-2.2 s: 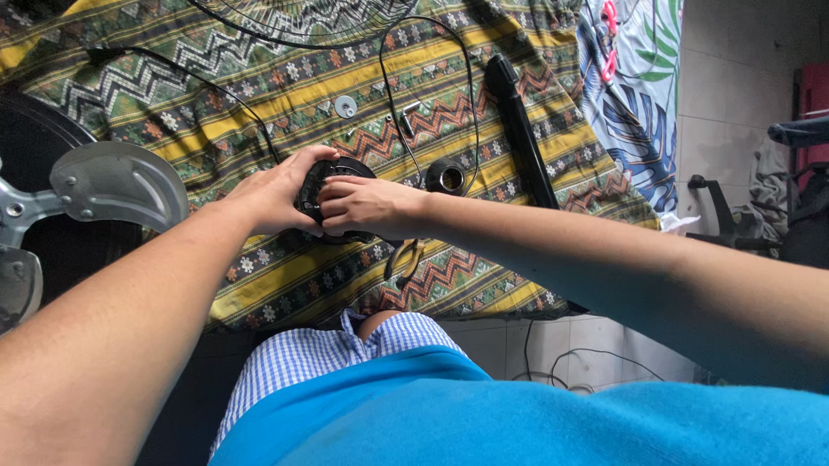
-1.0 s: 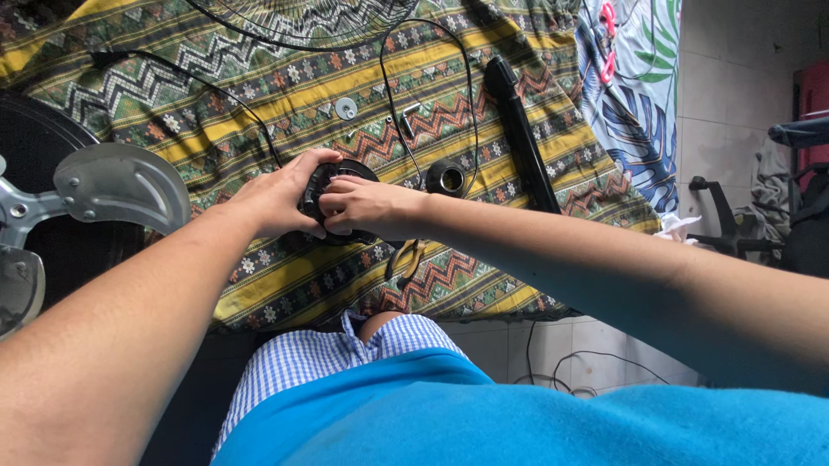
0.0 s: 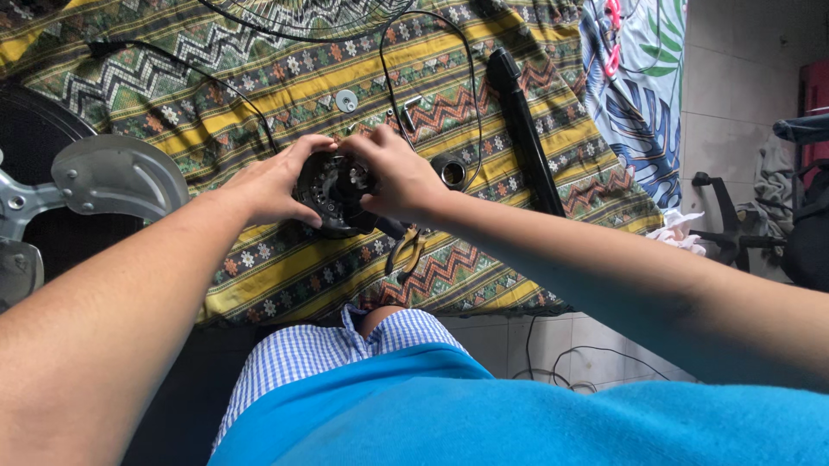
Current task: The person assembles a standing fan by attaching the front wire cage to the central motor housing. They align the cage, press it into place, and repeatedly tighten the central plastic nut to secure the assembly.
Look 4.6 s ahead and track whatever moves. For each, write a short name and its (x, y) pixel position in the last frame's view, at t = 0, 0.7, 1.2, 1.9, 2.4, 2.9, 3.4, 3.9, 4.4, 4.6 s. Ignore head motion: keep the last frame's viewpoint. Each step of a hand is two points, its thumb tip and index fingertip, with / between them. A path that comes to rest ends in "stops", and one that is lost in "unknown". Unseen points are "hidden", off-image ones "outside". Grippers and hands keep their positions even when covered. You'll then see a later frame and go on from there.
black wire fan cage: (308, 16) (308, 16) (308, 16) outside (472, 42) (424, 181) (399, 211) (375, 213) (362, 206) (361, 208)
black plastic ring nut: (359, 175) (460, 132) (474, 147) stops
black fan motor housing: (337, 193) (343, 191) (330, 178) (332, 164) (371, 196) (401, 215) (409, 237) (378, 247) stops
left hand: (316, 227)/(329, 144) (316, 226)/(327, 142) (325, 223)/(337, 141) (332, 217)/(348, 141) (334, 222)/(317, 141) (318, 213)/(283, 182) (269, 196)/(285, 201) (205, 188)/(254, 201) (118, 147)/(131, 158) (300, 190)/(279, 164)
right hand: (372, 202)/(347, 150) (443, 158)/(467, 120) (379, 44)/(372, 57) (406, 7)/(390, 15) (511, 163)/(501, 150) (509, 292)/(493, 275) (499, 291)/(481, 276) (477, 278)/(463, 266) (471, 266)/(460, 258) (470, 266)/(458, 258)

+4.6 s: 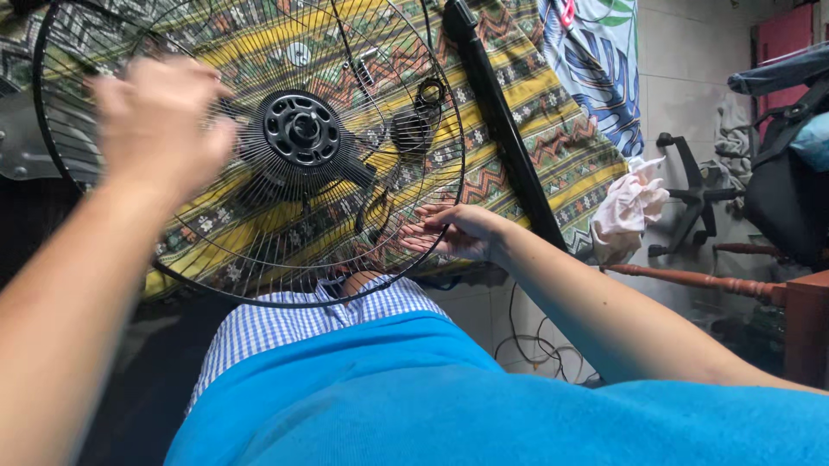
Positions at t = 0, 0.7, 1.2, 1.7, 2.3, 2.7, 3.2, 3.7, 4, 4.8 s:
black wire fan cage: (291, 128) (268, 134) (252, 130) (218, 126) (210, 118) (220, 121) (237, 137) (223, 137) (215, 144) (239, 146)
left hand: (242, 136)/(216, 107) (283, 140)/(252, 122) (265, 147)/(247, 138) (251, 150)/(237, 140) (243, 146)/(226, 138) (252, 171)/(204, 129) (282, 193)/(224, 121) (175, 152)/(129, 110) (43, 189)/outside (58, 193)/(24, 165)
right hand: (431, 218)/(419, 212) (391, 253)/(386, 234) (420, 154)/(466, 116) (371, 52)/outside (422, 86)/(398, 27) (419, 63)/(387, 2) (300, 162)/(291, 130) (275, 149)/(275, 137) (278, 155)/(278, 142) (281, 151)/(283, 141)

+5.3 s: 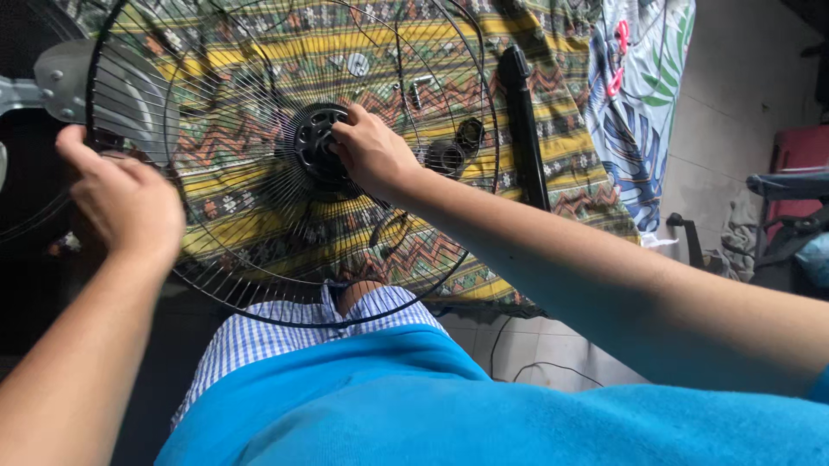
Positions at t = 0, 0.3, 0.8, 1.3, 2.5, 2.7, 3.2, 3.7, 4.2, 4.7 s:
black wire fan cage: (315, 145) (316, 143) (322, 138) (324, 139) (329, 141) stops
black plastic ring nut: (470, 133) (470, 133) (470, 133) (470, 133) (480, 167) (504, 168) (455, 132) (381, 125) (342, 137) (340, 140)
left hand: (126, 164)/(68, 117) (272, 168)/(258, 118) (313, 175)/(320, 126) (317, 181)/(301, 113) (322, 183)/(296, 112) (322, 183)/(296, 112) (320, 183)/(295, 114) (323, 183)/(298, 113) stops
right hand: (333, 149)/(338, 141) (332, 149)/(339, 140) (335, 151)/(347, 142) (545, 124)/(553, 122) (477, 187)/(482, 177) (496, 175)/(505, 183) (437, 150)/(454, 121) (376, 142)/(386, 111) (356, 127)/(358, 115) (336, 171)/(340, 112)

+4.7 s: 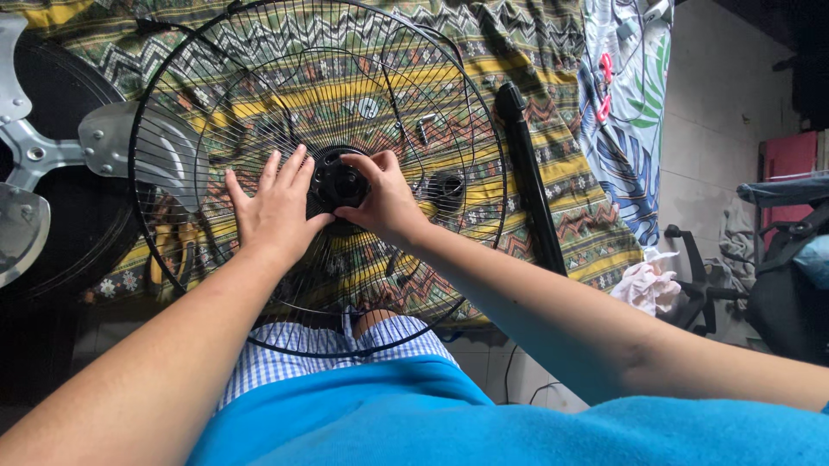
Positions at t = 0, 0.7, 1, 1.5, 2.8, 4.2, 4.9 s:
left hand: (328, 221)/(308, 158) (201, 242)/(170, 236) (188, 234)/(172, 225) (186, 230)/(169, 221) (182, 228)/(166, 223) (187, 227)/(175, 220) (190, 227)/(177, 220)
right hand: (341, 211)/(344, 157) (351, 215)/(349, 163) (350, 218)/(347, 169) (358, 217)/(338, 168) (337, 204)/(351, 167) (341, 210)/(341, 161) (324, 192)/(358, 171)

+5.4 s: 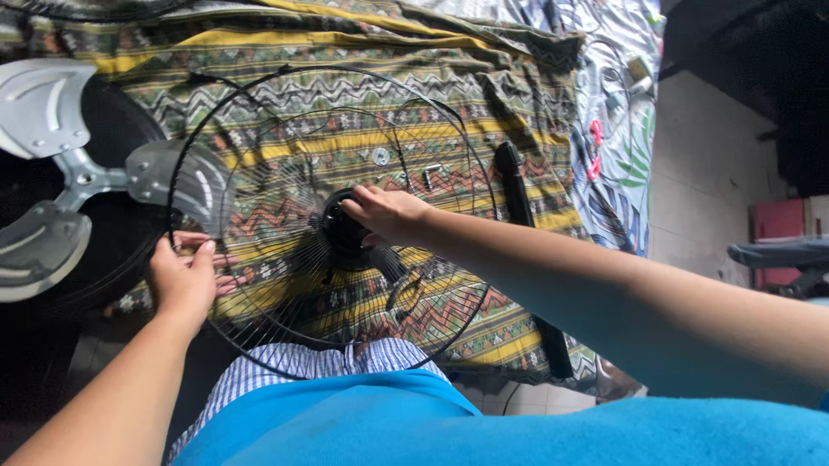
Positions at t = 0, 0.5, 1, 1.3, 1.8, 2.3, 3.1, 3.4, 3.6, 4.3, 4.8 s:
right hand: (368, 246)/(348, 203) (355, 245)/(352, 212) (333, 225)/(355, 198) (359, 238)/(352, 204) (341, 211)/(370, 204) (357, 244)/(354, 191) (354, 242)/(349, 207) (344, 237)/(354, 205) (348, 230)/(366, 203) (366, 237)/(344, 195) (343, 208)/(380, 205)

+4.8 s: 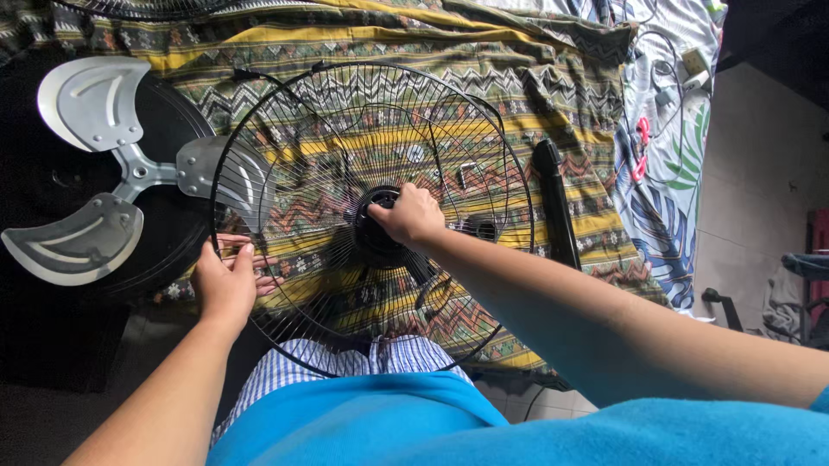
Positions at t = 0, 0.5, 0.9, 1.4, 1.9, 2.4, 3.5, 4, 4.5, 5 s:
black plastic ring nut: (385, 215) (391, 219) (386, 219) (382, 222) (381, 224) (383, 225) (405, 219) stops
left hand: (253, 247)/(243, 239) (253, 241)/(245, 234) (245, 242)/(237, 235) (246, 244)/(239, 237) (246, 247)/(239, 241) (247, 243)/(241, 236) (231, 229)/(228, 245) (238, 216)/(230, 226) (245, 232)/(248, 242) (239, 229)/(247, 241)
right hand: (369, 208)/(405, 205) (396, 199)/(396, 211) (395, 246)/(378, 197) (403, 243)/(376, 202) (384, 246)/(390, 209) (379, 244)/(397, 213) (368, 313)/(361, 277) (374, 279)/(378, 268) (383, 279)/(379, 277) (377, 261)/(377, 262)

